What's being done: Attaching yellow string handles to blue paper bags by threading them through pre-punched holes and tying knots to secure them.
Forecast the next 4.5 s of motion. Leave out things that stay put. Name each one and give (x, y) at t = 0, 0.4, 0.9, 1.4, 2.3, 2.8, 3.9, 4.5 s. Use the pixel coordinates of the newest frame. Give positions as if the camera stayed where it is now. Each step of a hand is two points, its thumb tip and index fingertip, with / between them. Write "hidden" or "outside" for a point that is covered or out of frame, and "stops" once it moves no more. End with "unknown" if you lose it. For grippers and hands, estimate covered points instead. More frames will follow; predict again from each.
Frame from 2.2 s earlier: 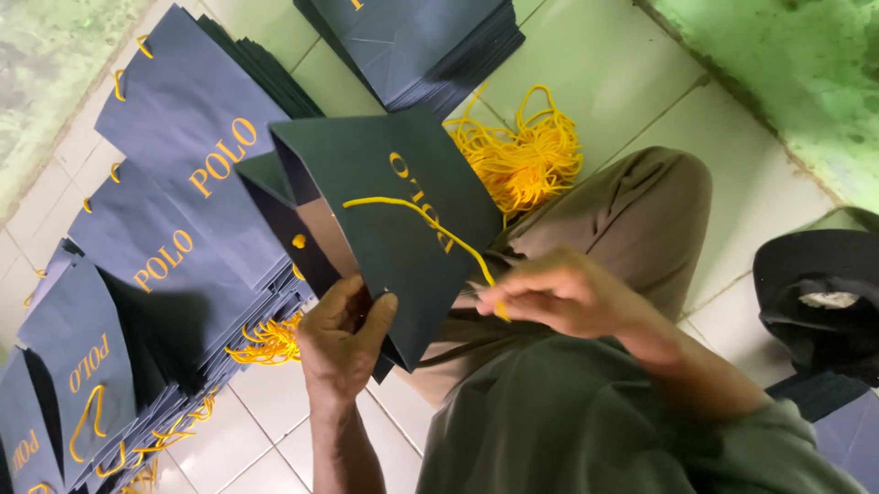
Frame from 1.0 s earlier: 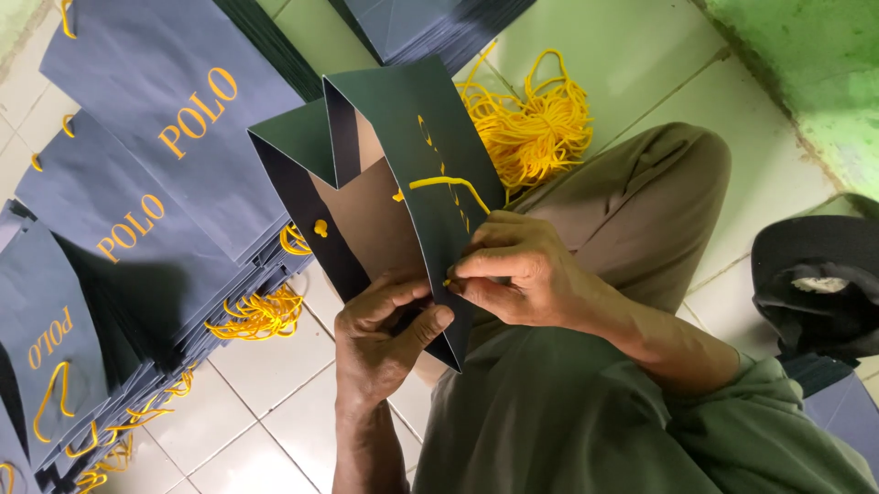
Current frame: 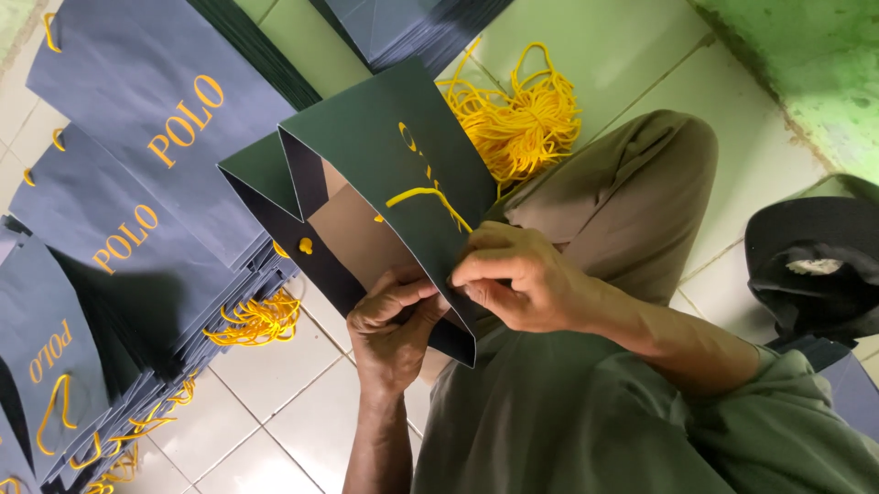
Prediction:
blue POLO paper bag: (374, 203) (381, 196) (377, 196) (381, 185) (391, 191) (383, 187) (365, 201) (359, 204)
yellow string handle: (453, 210) (481, 201) (468, 206) (475, 206) (488, 156) (477, 173) (454, 179) (440, 181)
left hand: (452, 297)/(443, 286) (462, 298)/(457, 285) (460, 288)/(454, 273) (436, 263)/(458, 263) (434, 252)/(436, 254) (440, 257)/(445, 253) (421, 262)/(425, 258) (410, 268)/(416, 267)
right hand: (459, 274)/(449, 286) (474, 277)/(461, 271) (470, 268)/(446, 255) (476, 273)/(421, 269) (452, 241)/(468, 249) (447, 251)/(431, 251) (426, 259)/(429, 254) (428, 264)/(429, 266)

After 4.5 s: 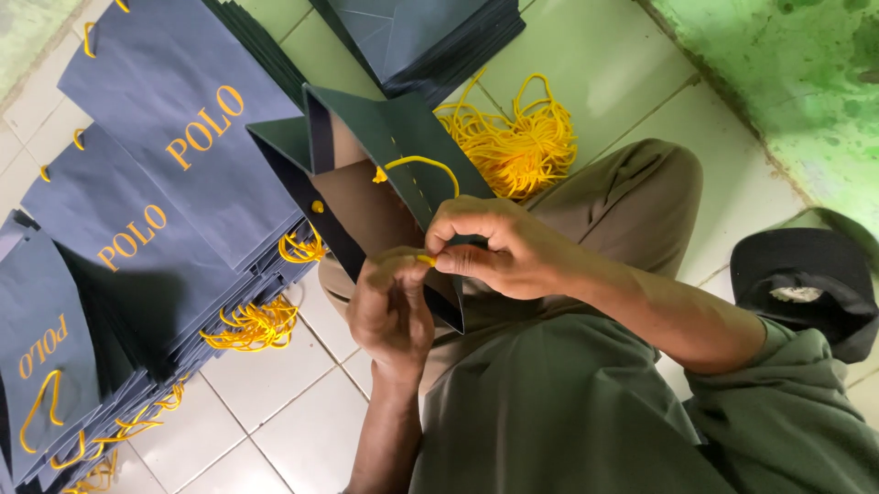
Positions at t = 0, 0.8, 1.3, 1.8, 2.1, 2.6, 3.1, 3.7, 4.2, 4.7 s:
blue POLO paper bag: (374, 195) (372, 194) (369, 190) (375, 190) (373, 193) (386, 196) (362, 212) (368, 236) (361, 230) (630, 8)
yellow string handle: (453, 178) (463, 166) (458, 158) (464, 164) (462, 179) (511, 176) (411, 219) (366, 232) (391, 209) (529, 133)
left hand: (418, 261)/(425, 260) (402, 278)/(407, 274) (444, 272)/(437, 264) (445, 274)/(435, 272) (499, 307)/(422, 240) (433, 279)/(377, 229) (393, 301)/(378, 275) (350, 328)/(304, 296) (348, 364)/(293, 322) (421, 302)/(371, 277)
right hand: (437, 257)/(438, 260) (442, 254)/(441, 262) (453, 238)/(450, 267) (458, 241)/(460, 269) (458, 241)/(461, 244) (503, 213)/(480, 223) (481, 238)/(482, 190) (478, 264)/(455, 229) (517, 194)/(507, 173) (844, 47)/outside

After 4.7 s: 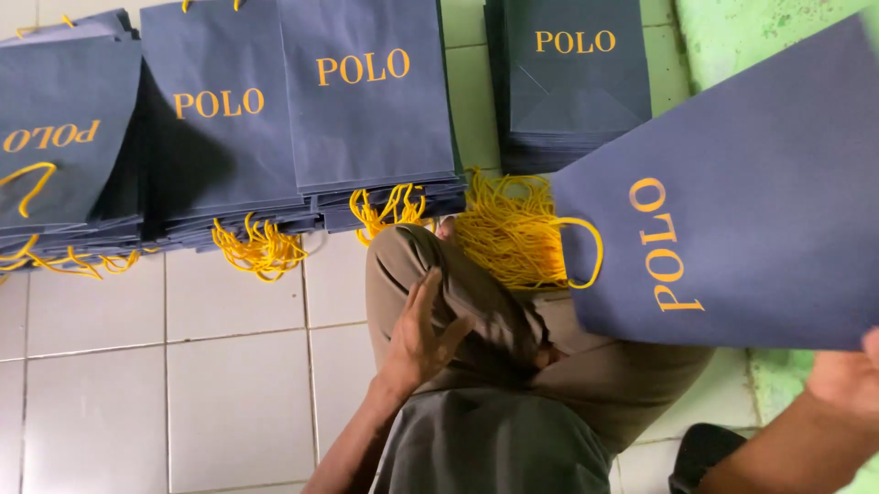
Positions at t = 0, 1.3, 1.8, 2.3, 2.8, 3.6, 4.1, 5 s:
blue POLO paper bag: (735, 220) (408, 234) (316, 95) (315, 117) (347, 109) (354, 98) (354, 89) (345, 74)
yellow string handle: (599, 250) (437, 413) (354, 252) (369, 261) (369, 243) (353, 207) stops
left hand: (465, 322)/(437, 273) (345, 315)/(303, 235) (251, 134)/(206, 118) (231, 236)/(273, 188) (369, 236)/(367, 234) (371, 219)/(343, 190) (368, 218)/(345, 187) (360, 202)/(340, 176)
right hand: (866, 343)/outside (544, 265)/(541, 220) (406, 109)/(412, 105) (419, 132)/(423, 130) (433, 132)/(436, 129) (417, 145)/(428, 122) (361, 51)/(365, 11) (362, 42)/outside

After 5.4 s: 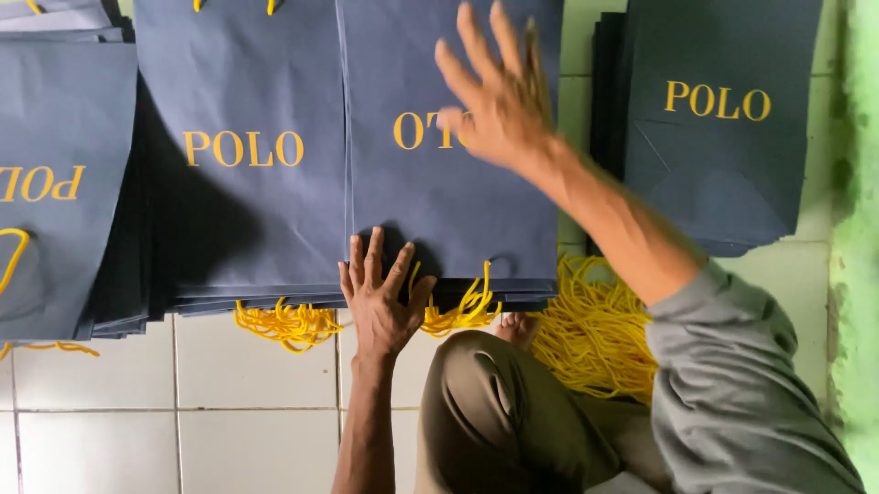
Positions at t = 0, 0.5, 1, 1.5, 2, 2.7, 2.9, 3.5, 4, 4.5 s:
blue POLO paper bag: (717, 107) (717, 107) (694, 114) (747, 169) (615, 492) (627, 482) (589, 430) (517, 401) (535, 402) (586, 449)
yellow string handle: hidden hidden hidden hidden hidden hidden hidden hidden (687, 304) (847, 467)
left hand: (433, 281)/(412, 246) (525, 366)/(507, 358) (552, 406)/(567, 384) (577, 407)/(572, 386) (545, 342)/(541, 326) (443, 485)/(452, 400) (376, 446)/(423, 420) (390, 425)/(387, 408) (433, 431)/(424, 414) (499, 481)/(515, 452)
right hand: (438, 118)/(439, 49) (526, 230)/(534, 197) (653, 225)/(661, 197) (700, 292)/(700, 284) outside outside outside/(831, 457) (653, 327)/(658, 308) (649, 327)/(648, 321) (833, 483)/(813, 467)

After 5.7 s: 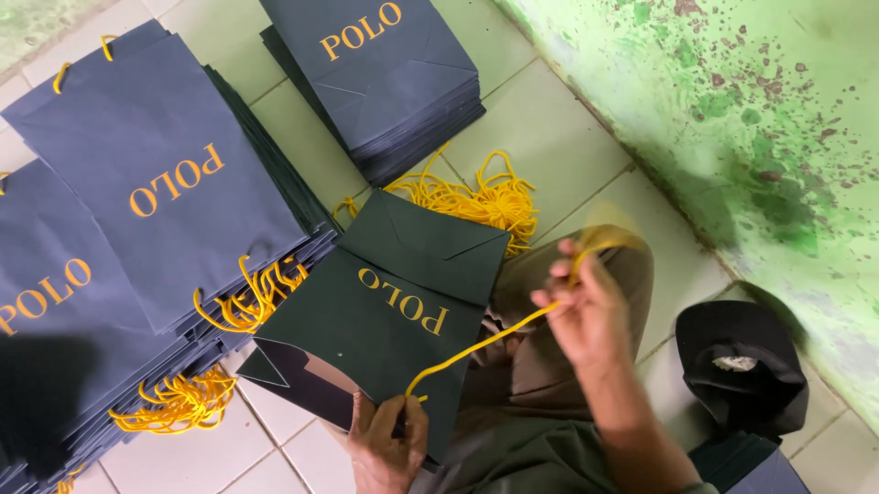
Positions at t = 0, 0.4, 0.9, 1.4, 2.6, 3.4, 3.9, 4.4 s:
blue POLO paper bag: (382, 322) (376, 323) (343, 329) (361, 322) (369, 305) stops
yellow string handle: (508, 331) (531, 331) (558, 303) (463, 371) (430, 329) (425, 367) (465, 297) (461, 299)
left hand: (412, 405)/(408, 406) (392, 388)/(365, 365) (346, 442)/(313, 367) (394, 415)/(390, 362) (447, 396)/(424, 348) (436, 406)/(420, 368) (423, 402)/(427, 364) (416, 379)/(416, 360)
right hand: (592, 256)/(568, 244) (634, 266)/(625, 254) (626, 289)/(636, 277) (409, 363)/(402, 362) (444, 358)/(446, 363) (431, 358)/(436, 364) (433, 350)/(436, 360) (427, 361)/(423, 364)

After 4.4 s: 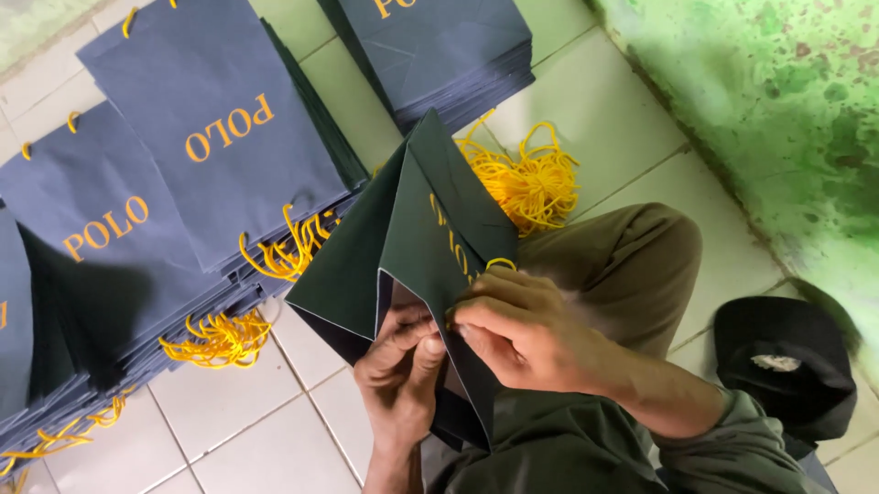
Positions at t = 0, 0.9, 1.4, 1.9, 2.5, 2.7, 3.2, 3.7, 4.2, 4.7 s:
blue POLO paper bag: (409, 268) (409, 262) (413, 266) (424, 265) (421, 259) (427, 252) (425, 260) (448, 257) stops
yellow string handle: (501, 263) (501, 260) (503, 266) (478, 325) (474, 292) (475, 272) (474, 254) (469, 257) (477, 233) (468, 221)
left hand: (446, 340)/(448, 322) (450, 336)/(449, 322) (469, 349)/(461, 326) (474, 336)/(471, 329) (475, 302)/(470, 294) (458, 280)/(466, 279) (435, 267)/(454, 266) (439, 271)/(445, 268) (456, 233)/(456, 233) (473, 238)/(482, 232)
right hand: (461, 321)/(457, 323) (462, 330)/(467, 333) (471, 330)/(479, 326) (479, 329)/(477, 336) (485, 292)/(471, 298) (483, 277)/(475, 278) (503, 252)/(488, 241) (530, 247)/(494, 229) (498, 235)/(517, 249) (489, 218)/(466, 227)

